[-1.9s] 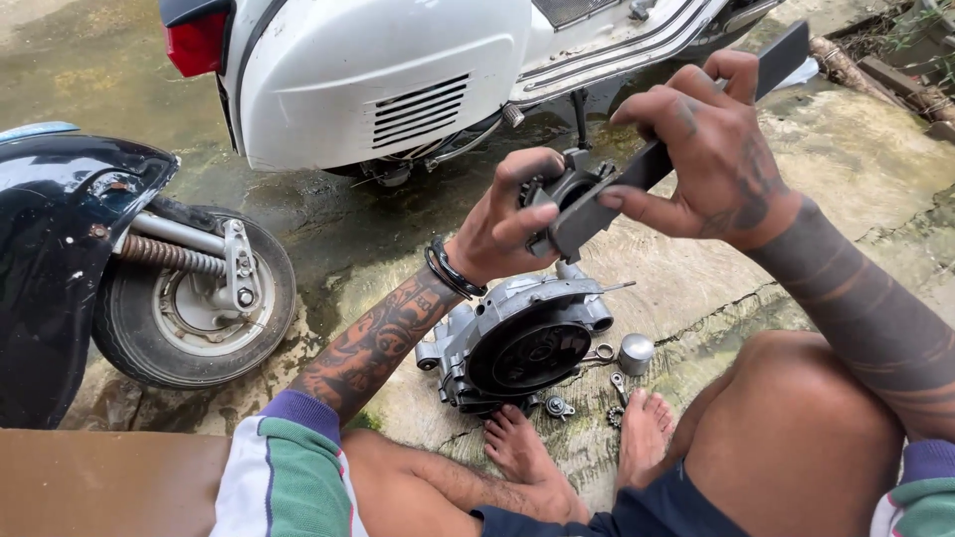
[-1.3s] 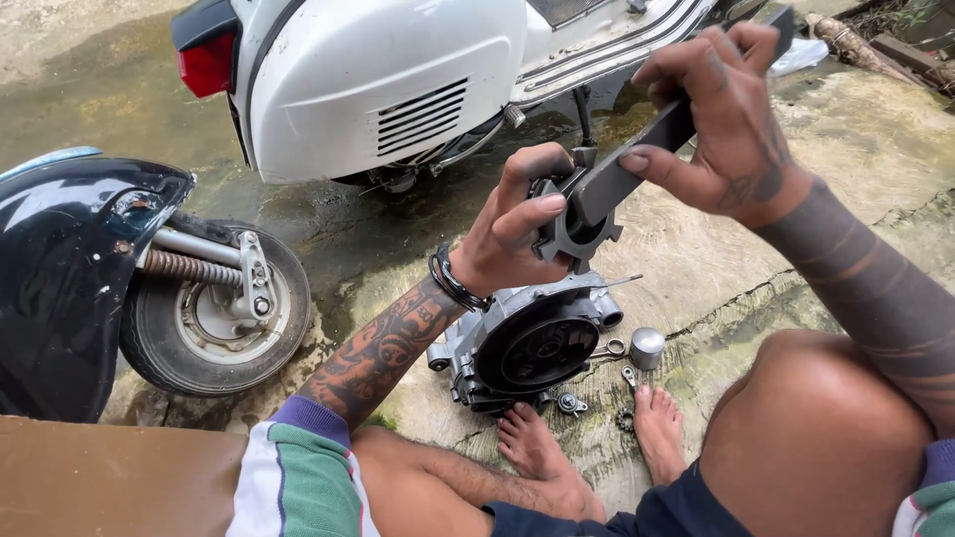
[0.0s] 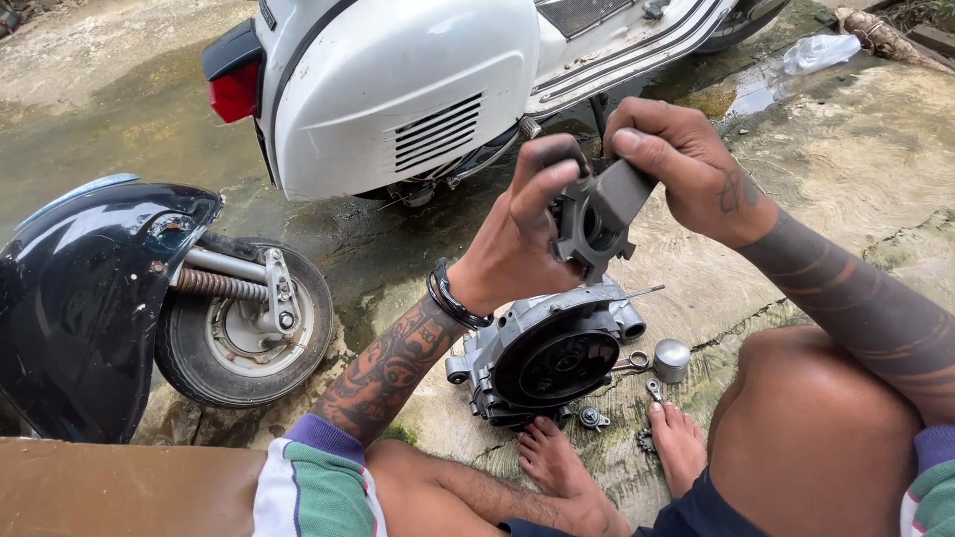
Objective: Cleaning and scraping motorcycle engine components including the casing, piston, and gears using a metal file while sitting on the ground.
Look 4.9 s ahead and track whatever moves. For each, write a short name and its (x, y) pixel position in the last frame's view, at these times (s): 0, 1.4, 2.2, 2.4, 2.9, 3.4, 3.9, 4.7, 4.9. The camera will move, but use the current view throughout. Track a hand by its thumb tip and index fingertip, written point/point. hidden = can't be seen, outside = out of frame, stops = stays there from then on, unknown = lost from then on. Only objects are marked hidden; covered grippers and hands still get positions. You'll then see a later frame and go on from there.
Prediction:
metal gear cluster with six-lug flange: (591, 224) (550, 185) (567, 221) (565, 221) (572, 236) (593, 259) (574, 239) (597, 257) (597, 251)
long dark flat wire brush: (649, 161) (717, 114) (663, 162) (703, 126) (657, 166) (681, 140) (636, 185) (655, 151) (634, 167)
left hand: (597, 244)/(574, 167) (578, 205)/(540, 114) (586, 255)/(575, 156) (596, 255)/(578, 157) (583, 275)/(589, 178) (591, 288)/(611, 198) (591, 277)/(595, 188) (587, 293)/(611, 186) (584, 294)/(605, 195)
right hand: (626, 143)/(618, 163) (660, 103)/(679, 91) (588, 222)/(602, 186) (639, 147)/(657, 117) (582, 234)/(587, 180) (620, 145)/(633, 93) (565, 221)/(575, 165) (597, 153)/(613, 112) (572, 192)/(586, 149)

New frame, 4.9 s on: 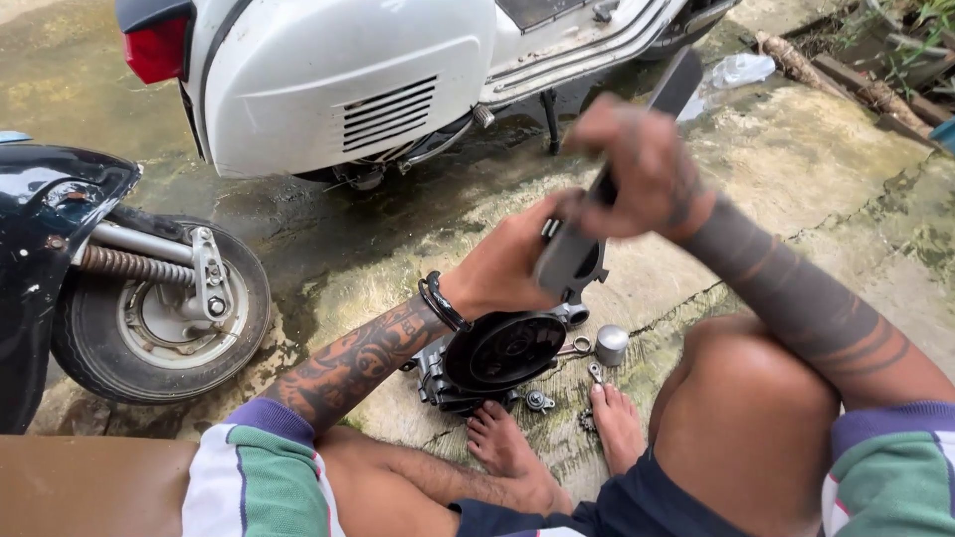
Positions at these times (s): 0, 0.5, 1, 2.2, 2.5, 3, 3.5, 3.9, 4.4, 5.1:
metal gear cluster with six-lug flange: (573, 251) (551, 239) (552, 238) (547, 224) (544, 215) (514, 231) (593, 295) (652, 343) (529, 274) (534, 260)
long dark flat wire brush: (618, 170) (649, 176) (658, 169) (633, 199) (667, 153) (745, 191) (749, 168) (756, 159) (719, 118) (571, 196)
left hand: (557, 293)/(585, 196) (564, 271)/(569, 186) (558, 264)/(555, 176) (580, 256)/(551, 165) (588, 248)/(561, 194) (536, 224)/(539, 226) unknown
right hand: (557, 191)/(573, 150) (575, 187)/(598, 151) (600, 177)/(608, 129) (561, 230)/(572, 181) (637, 120)/(635, 97) (785, 108)/(712, 156) (787, 108)/(723, 132) (767, 119)/(723, 129) (718, 107)/(669, 76) (534, 224)/(545, 208)

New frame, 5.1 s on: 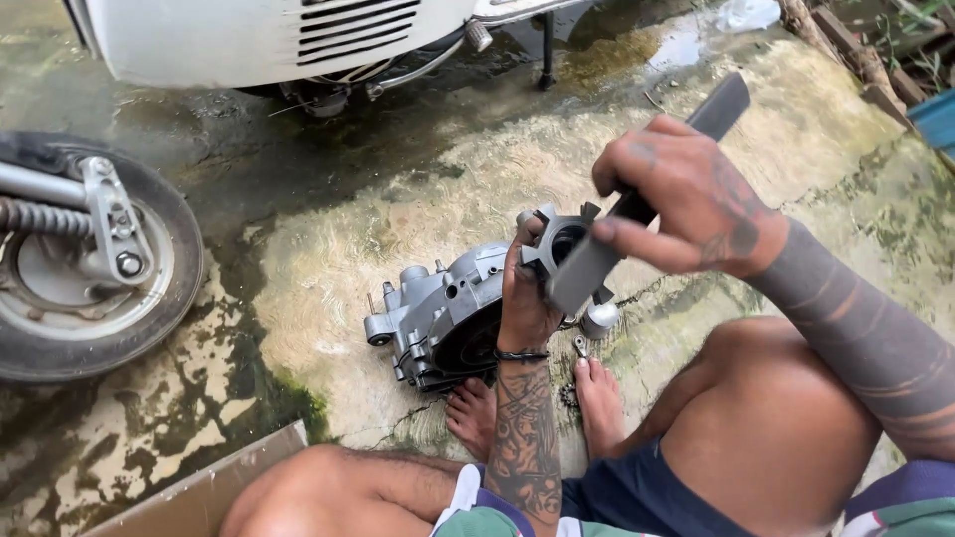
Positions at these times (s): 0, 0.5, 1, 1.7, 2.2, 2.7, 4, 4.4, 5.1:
metal gear cluster with six-lug flange: (560, 251) (579, 277) (593, 258) (557, 260) (549, 276) (570, 292) (531, 252) (522, 264) (532, 274)
long dark flat wire brush: (649, 192) (665, 195) (703, 169) (691, 197) (676, 226) (689, 219) (640, 212) (621, 240) (633, 220)
left hand: (519, 269)/(542, 230) (540, 234)/(589, 235) (538, 225)/(577, 218) (501, 239)/(531, 230) (500, 244)/(529, 230) (523, 254)/(552, 246) (480, 253)/(504, 236) (471, 252)/(489, 227) (478, 249)/(514, 233)
right hand: (598, 223)/(604, 199) (615, 219)/(621, 192) (634, 186)/(648, 164) (628, 203)/(640, 181) (610, 252)/(622, 221) (628, 229)/(640, 202) (650, 228)/(640, 214) (654, 252)/(614, 218) (674, 226)/(631, 197)

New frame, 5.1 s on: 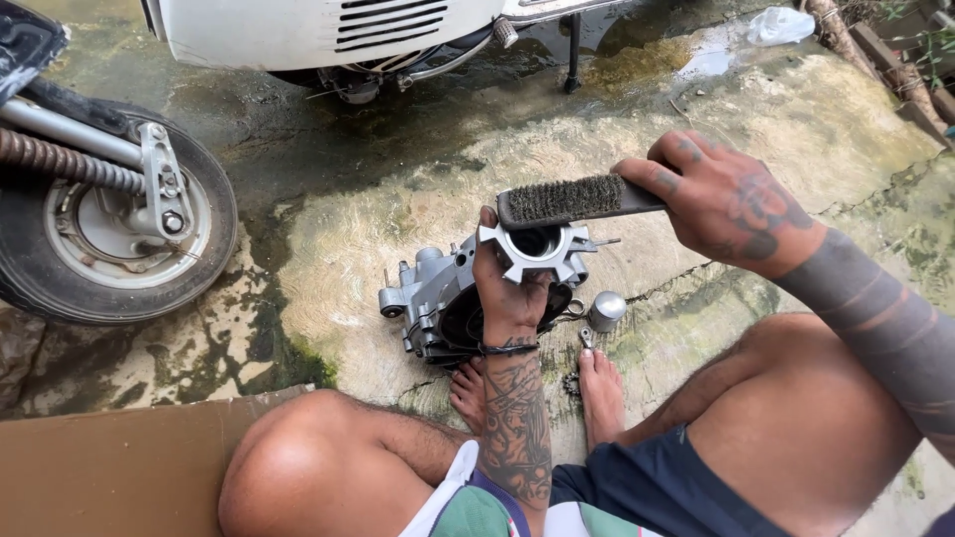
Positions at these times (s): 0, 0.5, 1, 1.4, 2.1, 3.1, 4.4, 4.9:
metal gear cluster with six-lug flange: (531, 246) (528, 240) (549, 252) (553, 249) (573, 241) (582, 249) (619, 246) (579, 228)
long dark flat wire brush: (627, 194) (630, 211) (660, 189) (713, 164) (643, 194) (689, 184) (674, 164) (648, 193)
left hand: (481, 220)/(516, 208) (486, 220)/(513, 212) (505, 229)/(527, 211) (500, 228)/(532, 212) (520, 235)/(543, 216) (530, 215)/(581, 226) (591, 240)/(613, 205) (557, 238)/(567, 194)
right hand: (665, 200)/(625, 171) (660, 208)/(631, 183) (661, 218)/(649, 189) (689, 184)/(693, 154) (664, 198)/(640, 188) (692, 190)/(666, 185) (673, 174)/(651, 166) (654, 184)/(621, 179)

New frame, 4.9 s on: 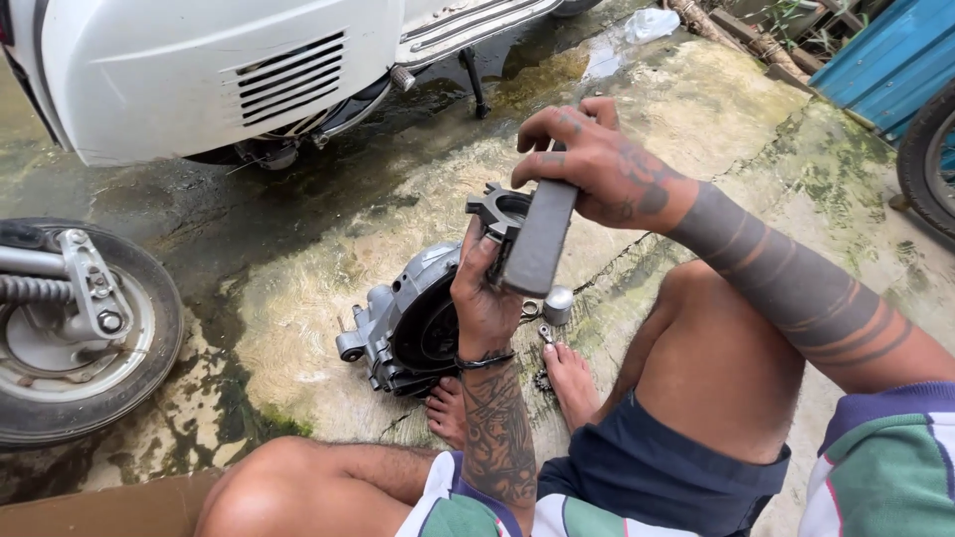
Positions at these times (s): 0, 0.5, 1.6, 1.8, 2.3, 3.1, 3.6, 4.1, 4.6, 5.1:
metal gear cluster with six-lug flange: (507, 231) (517, 245) (523, 246) (528, 250) (550, 267) (540, 257) (543, 275) (542, 253) stops
long dark flat wire brush: (557, 186) (560, 169) (546, 177) (551, 184) (570, 174) (574, 150) (568, 172) (590, 135) (608, 136) (621, 113)
left hand: (487, 244)/(491, 204) (486, 262)/(499, 225) (487, 264)/(504, 223) (488, 259)/(509, 219) (514, 264)/(538, 237) (510, 269)/(524, 214) (503, 282)/(531, 231) (524, 251)/(531, 220) (531, 245)/(528, 232) (516, 249)/(526, 226)
right hand: (561, 177)/(528, 179) (563, 169)/(537, 169) (562, 172)/(538, 176) (568, 182)/(541, 181) (575, 173)/(560, 178) (597, 150)/(561, 150) (579, 167)/(554, 166) (578, 123)/(572, 121) (589, 116)/(589, 117) (609, 103)/(596, 101)

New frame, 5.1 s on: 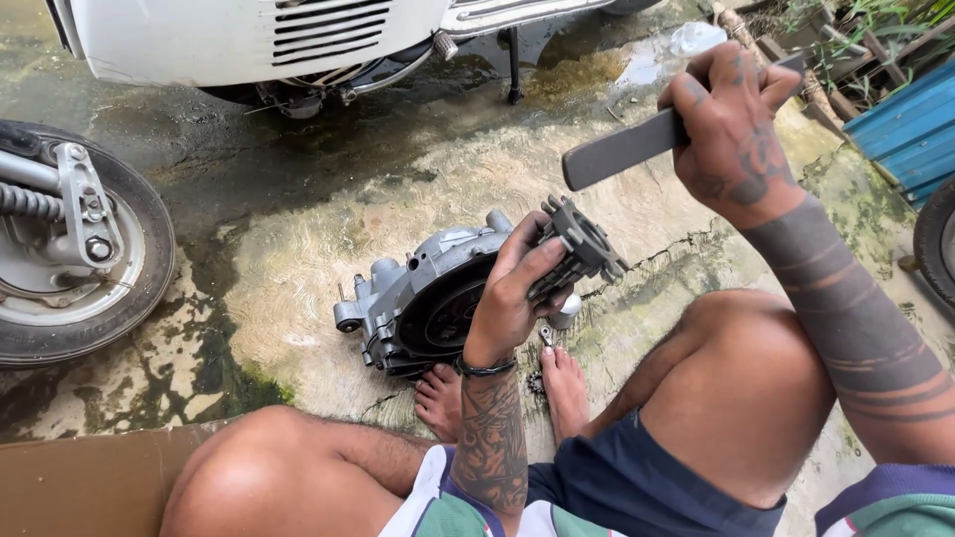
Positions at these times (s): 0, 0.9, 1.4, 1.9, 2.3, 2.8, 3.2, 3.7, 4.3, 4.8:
metal gear cluster with six-lug flange: (576, 249) (574, 283) (537, 297) (506, 328) (532, 293) (515, 255) (506, 248) (497, 238) (532, 255) (527, 261)
long dark flat wire brush: (683, 122) (647, 150) (637, 183) (645, 157) (628, 165) (611, 180) (634, 160) (658, 148) (696, 137) (693, 136)
left hand: (554, 246)/(565, 224) (532, 282)/(565, 231) (489, 292)/(549, 250) (485, 295)/(545, 266) (516, 296)/(514, 260) (484, 243)/(551, 246) (476, 242)/(555, 244) (469, 238)/(545, 230) (501, 231)/(554, 252) (499, 247)/(542, 262)
right hand: (673, 111)/(661, 106) (654, 153)/(629, 142) (658, 185)/(618, 179) (661, 167)/(623, 157) (649, 168)/(609, 167) (611, 187)/(598, 161) (643, 154)/(621, 149) (646, 135)/(642, 133) (650, 120)/(667, 144) (647, 122)/(665, 134)

